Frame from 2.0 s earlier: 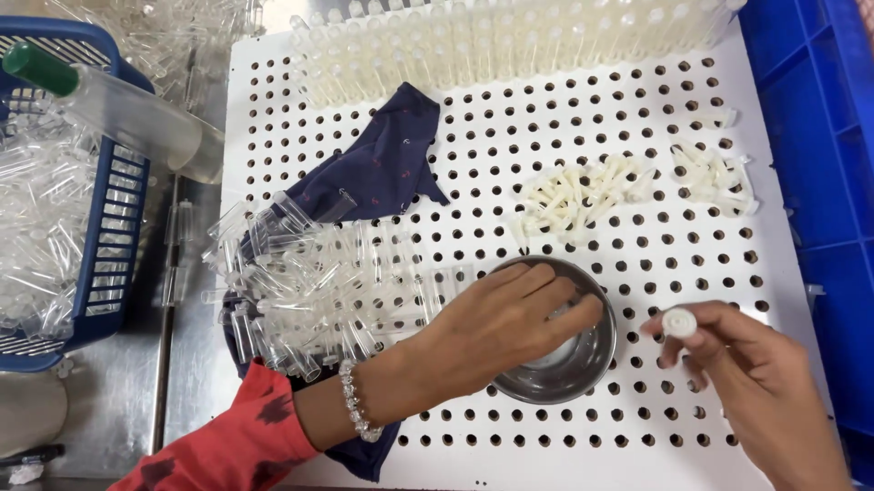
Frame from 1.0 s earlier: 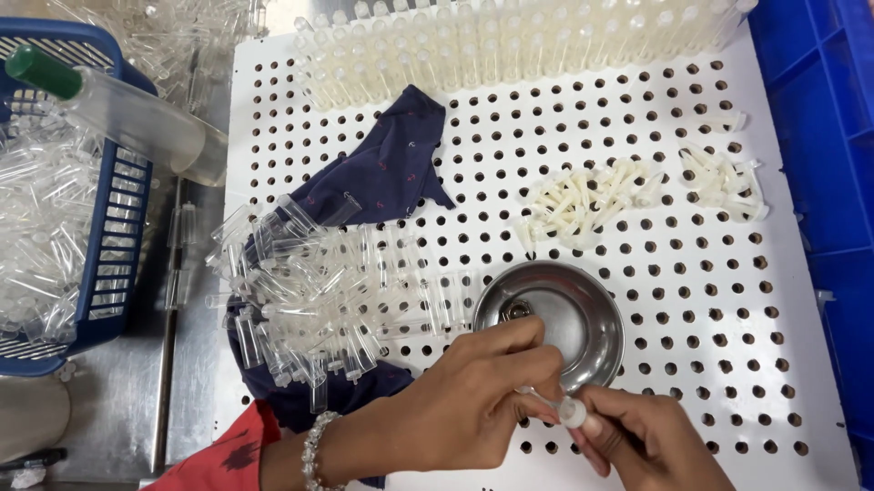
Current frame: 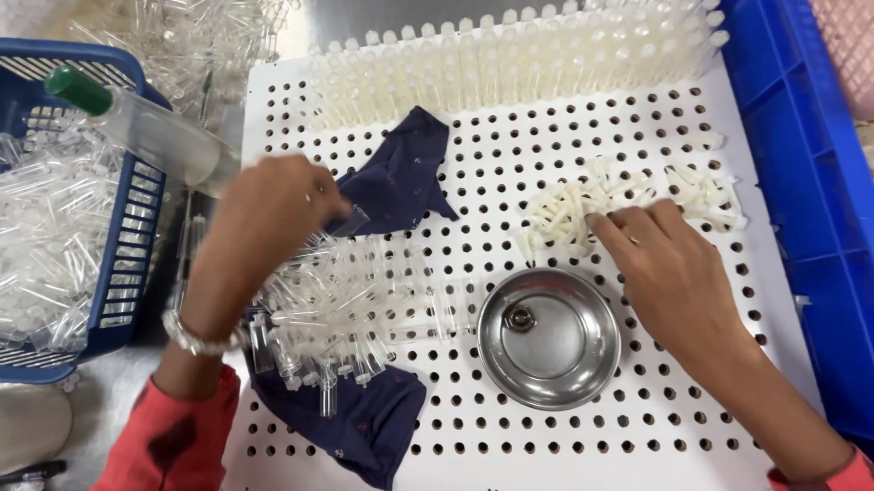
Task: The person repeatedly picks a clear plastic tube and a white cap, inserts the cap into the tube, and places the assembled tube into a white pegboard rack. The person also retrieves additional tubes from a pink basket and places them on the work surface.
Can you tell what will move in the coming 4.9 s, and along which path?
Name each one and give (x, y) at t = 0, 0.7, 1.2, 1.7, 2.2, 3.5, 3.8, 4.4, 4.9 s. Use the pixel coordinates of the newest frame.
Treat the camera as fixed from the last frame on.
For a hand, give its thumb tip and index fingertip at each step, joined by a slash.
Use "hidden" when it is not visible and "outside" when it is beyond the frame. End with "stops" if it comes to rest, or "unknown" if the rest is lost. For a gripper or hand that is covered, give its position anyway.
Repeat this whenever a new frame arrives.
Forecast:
white cap: (595, 221) (691, 346) (731, 368) (598, 379) (569, 448) hidden hidden hidden hidden
clear plastic tube: (341, 215) (462, 267) (573, 314) (530, 341) (565, 426) hidden hidden hidden hidden
clear plastic tube: hidden hidden hidden hidden hidden (334, 225) (456, 174) (558, 312) (570, 312)
left hand: (337, 191)/(327, 208) (399, 186)/(425, 149) (553, 325)/(598, 314) (544, 352)/(547, 333) (531, 428)/(542, 434) (322, 199)/(330, 206) (431, 163)/(458, 159) (539, 335)/(586, 316) (548, 316)/(593, 308)
right hand: (639, 253)/(608, 224) (718, 355)/(713, 335) (740, 370)/(700, 377) (628, 391)/(617, 361) (581, 443)/(598, 477) (646, 227)/(643, 212) (654, 201)/(657, 174) (747, 264)/(755, 241) (694, 316)/(701, 278)

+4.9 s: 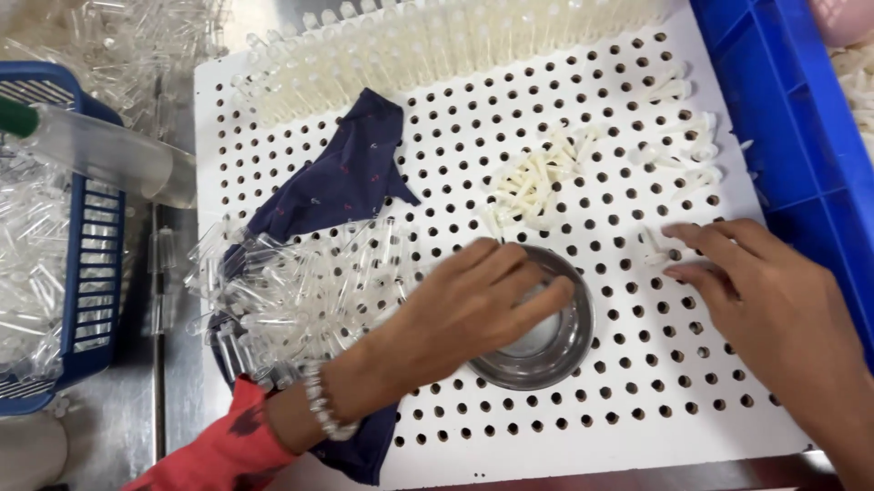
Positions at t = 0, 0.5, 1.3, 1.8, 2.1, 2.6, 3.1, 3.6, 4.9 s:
white cap: (657, 248) (641, 284) (559, 402) (563, 467) (559, 414) (537, 429) (145, 58) hidden hidden
clear plastic tube: (535, 291) (503, 302) (535, 394) (523, 445) (514, 406) (516, 423) (117, 53) hidden hidden
white cap: hidden hidden hidden hidden hidden hidden hidden (727, 217) (642, 374)
left hand: (516, 296)/(557, 284) (464, 312)/(508, 284) (518, 401)/(512, 389) (492, 437)/(516, 444) (526, 421)/(491, 406) (469, 418)/(474, 412) (111, 40)/(117, 45) (223, 111)/(235, 114) (484, 321)/(516, 284)
right hand: (669, 277)/(673, 237) (627, 300)/(650, 275) (595, 415)/(564, 405) (587, 449)/(577, 448) (589, 427)/(578, 414) (562, 438)/(549, 415) (713, 230)/(666, 195) (732, 227)/(726, 228) (640, 384)/(621, 375)

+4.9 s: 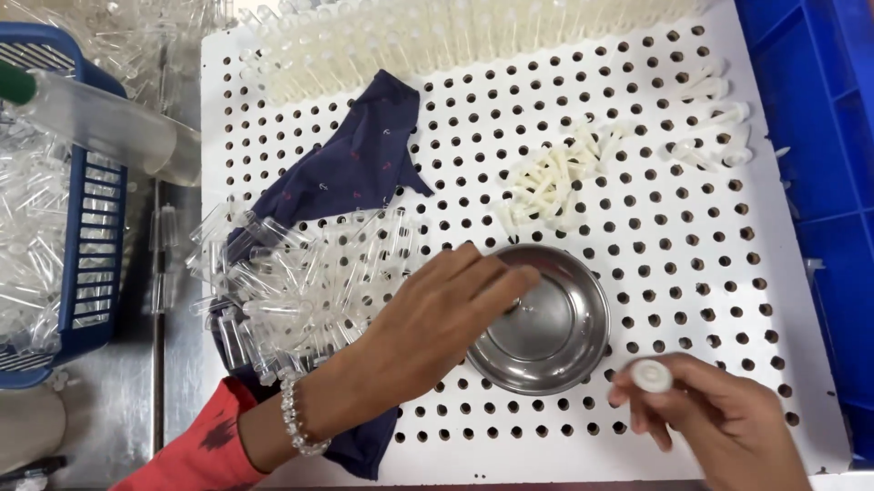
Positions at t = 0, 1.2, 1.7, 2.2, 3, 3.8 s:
white cap: (651, 376) (176, 48) (233, 38) hidden hidden hidden
clear plastic tube: (519, 303) (132, 61) (224, 41) hidden hidden hidden
white cap: hidden hidden hidden (741, 304) (669, 345) (570, 396)
clear plastic tube: hidden hidden hidden (246, 230) hidden (534, 399)
left hand: (494, 314)/(530, 277) (127, 104)/(127, 106) (215, 36)/(222, 29) (245, 206)/(200, 214) (533, 315)/(574, 292) (540, 414)/(514, 399)
right hand: (649, 387)/(629, 376) (672, 240)/(667, 220) unknown

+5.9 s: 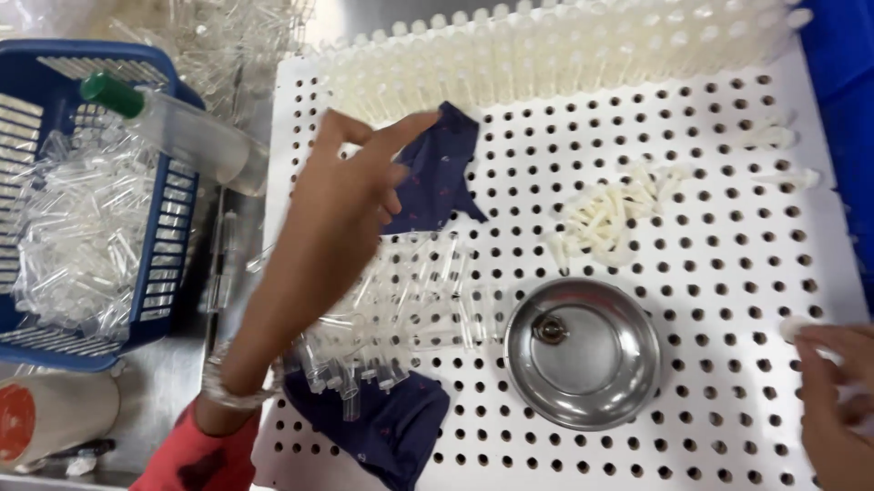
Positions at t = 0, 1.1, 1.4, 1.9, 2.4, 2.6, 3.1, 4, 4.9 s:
white cap: (795, 330) (627, 398) (583, 432) (568, 466) (260, 69) (308, 60) hidden hidden hidden
clear plastic tube: (358, 150) (563, 329) (560, 418) (543, 455) (239, 57) (304, 72) hidden hidden hidden
white cap: hidden hidden hidden hidden hidden hidden (709, 167) (692, 326) (614, 413)
clear plastic tube: hidden hidden hidden hidden hidden hidden (361, 229) hidden (592, 404)
left hand: (403, 175)/(431, 124) (533, 355)/(562, 332) (559, 427)/(553, 414) (540, 459)/(535, 451) (230, 60)/(242, 46) (283, 67)/(292, 55) (353, 218)/(362, 225) (570, 325)/(617, 314) (566, 414)/(579, 408)
right hand: (777, 353)/(779, 331) (639, 407)/(640, 381) (600, 429)/(593, 417) unknown

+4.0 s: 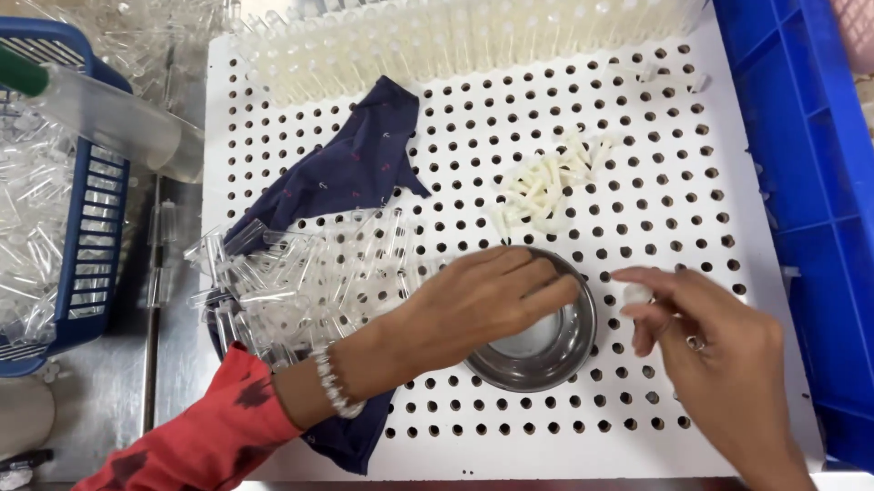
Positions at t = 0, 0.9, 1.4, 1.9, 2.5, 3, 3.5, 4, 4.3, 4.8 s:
white cap: (636, 295) (570, 385) (579, 424) (531, 388) (218, 72) hidden hidden hidden hidden hidden
clear plastic tube: hidden (540, 379) (542, 417) (512, 380) (203, 72) hidden hidden hidden hidden hidden
white cap: hidden hidden hidden hidden (645, 75) (706, 240) (656, 325) (649, 342) (614, 358) (564, 396)
clear plastic tube: hidden hidden hidden hidden hidden (240, 242) (359, 149) (443, 241) (501, 305) (543, 390)
left hand: (522, 303)/(564, 288) (517, 391)/(528, 383) (552, 455)/(523, 448) (480, 379)/(498, 382) (191, 69)/(190, 58) (236, 196)/(229, 223) (348, 160)/(377, 154) (503, 298)/(553, 280) (481, 324)/(531, 292) (521, 397)/(514, 389)
right hand: (637, 309)/(621, 273) (598, 387)/(572, 368) (614, 416)/(586, 404) (553, 426)/(555, 388) (667, 94)/(659, 71) (720, 225)/(736, 233) (651, 333)/(667, 320) (656, 354)/(664, 336) (621, 368)/(613, 343) (591, 397)/(580, 376)

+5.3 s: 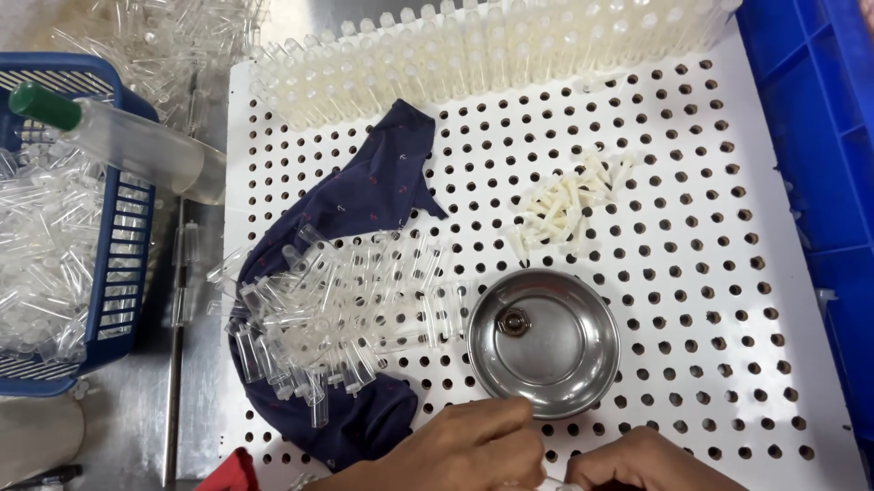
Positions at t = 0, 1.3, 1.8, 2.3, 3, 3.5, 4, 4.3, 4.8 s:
white cap: hidden (713, 247) (671, 342) (659, 350) (593, 399) (555, 433) (340, 183) (235, 61) hidden
clear plastic tube: hidden (299, 263) (299, 206) (387, 279) (542, 406) (538, 429) (334, 192) (235, 77) hidden
white cap: hidden hidden hidden hidden hidden hidden hidden (607, 196) (687, 191)
left hand: (544, 484)/(504, 478) (301, 274)/(305, 270) (283, 221)/(298, 209) (511, 292)/(552, 260) (549, 427)/(529, 404) (505, 431)/(512, 432) unknown

